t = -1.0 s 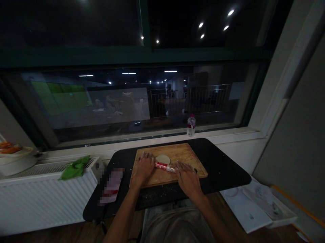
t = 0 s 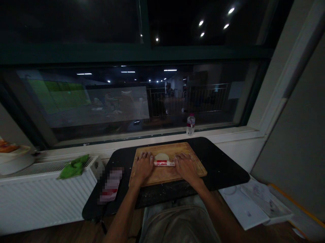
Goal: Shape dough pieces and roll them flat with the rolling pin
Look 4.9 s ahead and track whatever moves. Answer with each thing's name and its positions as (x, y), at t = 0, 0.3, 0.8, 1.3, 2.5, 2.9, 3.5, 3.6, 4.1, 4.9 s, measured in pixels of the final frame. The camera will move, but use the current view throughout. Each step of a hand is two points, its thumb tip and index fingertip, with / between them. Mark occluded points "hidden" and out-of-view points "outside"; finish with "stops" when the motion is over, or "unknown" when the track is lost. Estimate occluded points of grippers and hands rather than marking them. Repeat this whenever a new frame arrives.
rolling pin with red and white label: (165, 163) (164, 160) (165, 159) (165, 161) (166, 150) (162, 149) stops
left hand: (151, 157)/(152, 154) (153, 159)/(154, 153) (153, 156)/(154, 152) (153, 156)/(153, 152) (160, 158)/(160, 156) (157, 166)/(161, 158) (161, 164)/(161, 160) stops
right hand: (175, 158)/(174, 157) (176, 153)/(175, 154) (176, 152)/(175, 153) (176, 156)/(176, 157) (172, 154)/(172, 152) (169, 157)/(163, 153) (163, 165)/(161, 155) stops

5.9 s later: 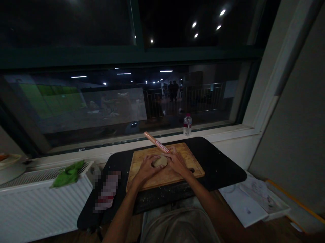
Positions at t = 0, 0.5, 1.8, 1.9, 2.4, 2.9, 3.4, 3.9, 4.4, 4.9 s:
rolling pin with red and white label: (161, 146) (163, 145) (163, 147) (163, 146) (163, 146) (163, 147) (163, 146) (163, 147) (163, 148) (158, 159)
left hand: (162, 166)/(161, 158) (168, 166)/(168, 158) (167, 167)/(169, 162) (168, 168)/(167, 159) (165, 167)/(166, 161) (168, 165)/(164, 160) (167, 168)/(169, 162) (167, 166)/(171, 162) (164, 167)/(168, 164) (148, 156)/(149, 153)
right hand: (167, 157)/(161, 154) (168, 156)/(163, 153) (169, 157)/(163, 154) (168, 156)/(163, 154) (168, 155)/(164, 153) (168, 156)/(164, 154) (168, 156)/(164, 154) (169, 156)/(164, 154) (168, 154)/(168, 149) (166, 155)/(164, 154)

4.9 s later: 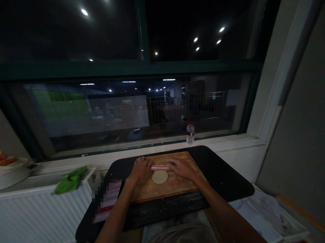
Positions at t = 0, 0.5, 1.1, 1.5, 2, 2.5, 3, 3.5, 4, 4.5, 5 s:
rolling pin with red and white label: (160, 167) (161, 167) (162, 171) (162, 173) (162, 175) (163, 177) (163, 178) (163, 180) (162, 175) (161, 170) (161, 169)
left hand: (150, 163)/(151, 161) (151, 169)/(152, 159) (148, 169)/(150, 163) (148, 172)/(150, 167) (149, 174)/(149, 168) (149, 177)/(149, 170) (149, 180)/(149, 172) (149, 182)/(150, 174) (149, 174)/(150, 169) (148, 166)/(149, 161) (149, 167)/(148, 160)
right hand: (168, 164)/(166, 162) (169, 160)/(166, 153) (172, 161)/(170, 152) (174, 164)/(172, 165) (176, 168)/(174, 163) (176, 170)/(175, 164) (177, 173)/(175, 165) (177, 175)/(175, 166) (175, 167)/(174, 162) (172, 159)/(171, 157) (171, 159)/(171, 156)

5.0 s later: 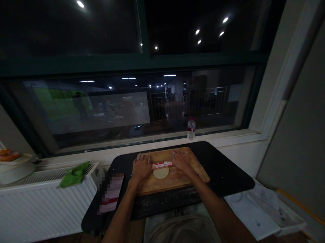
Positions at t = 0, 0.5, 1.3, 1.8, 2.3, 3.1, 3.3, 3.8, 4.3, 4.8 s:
rolling pin with red and white label: (162, 165) (162, 169) (163, 171) (162, 166) (162, 166) (164, 173) (164, 175) (164, 176) (163, 170) (162, 166)
left hand: (150, 163)/(150, 156) (149, 167)/(149, 163) (149, 170)/(151, 166) (149, 162)/(150, 159) (150, 164)/(150, 161) (150, 173)/(150, 169) (151, 175)/(151, 170) (151, 176)/(152, 172) (151, 168)/(152, 166) (151, 161)/(150, 161)
right hand: (173, 155)/(172, 152) (175, 161)/(174, 162) (176, 164)/(173, 161) (173, 155)/(173, 158) (173, 155)/(173, 158) (177, 167)/(175, 161) (178, 169)/(176, 161) (178, 172)/(176, 164) (175, 164)/(174, 161) (173, 155)/(174, 157)

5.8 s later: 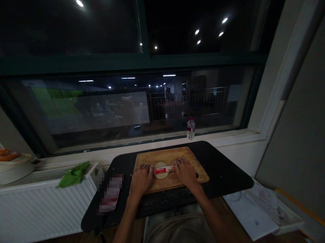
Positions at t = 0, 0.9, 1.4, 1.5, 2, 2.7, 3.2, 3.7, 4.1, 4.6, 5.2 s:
left hand: (152, 167)/(152, 170) (154, 181)/(153, 170) (155, 180)/(154, 170) (155, 180)/(154, 170) (155, 180)/(154, 169) (156, 179)/(155, 168) (156, 179)/(155, 168) (154, 175)/(157, 168) (152, 165)/(154, 160) (151, 163)/(153, 158) (152, 164)/(152, 163)
right hand: (176, 163)/(174, 163) (177, 170)/(176, 164) (172, 159)/(171, 160) (171, 157)/(170, 159) (171, 157)/(169, 157) (176, 174)/(176, 166) unknown

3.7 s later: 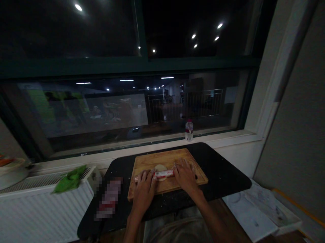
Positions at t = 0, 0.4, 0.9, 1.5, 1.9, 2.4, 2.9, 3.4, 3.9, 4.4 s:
rolling pin with red and white label: (162, 174) (161, 168) (161, 166) (160, 168) (161, 170) (161, 167) stops
left hand: (153, 178)/(155, 170) (151, 167)/(153, 162) (149, 165)/(152, 161) (150, 166)/(151, 165) (151, 165)/(152, 165) (151, 163)/(152, 161) (151, 167)/(152, 162) (151, 164)/(151, 163) (152, 164)/(152, 164) (147, 160)/(148, 158)
right hand: (174, 167)/(174, 164) (170, 157)/(170, 156) (169, 155)/(170, 156) (171, 161)/(172, 161) (170, 168)/(170, 163) (169, 157)/(171, 150) (166, 154)/(166, 150) (170, 157)/(169, 154) (171, 158)/(170, 159) (166, 166)/(166, 163)

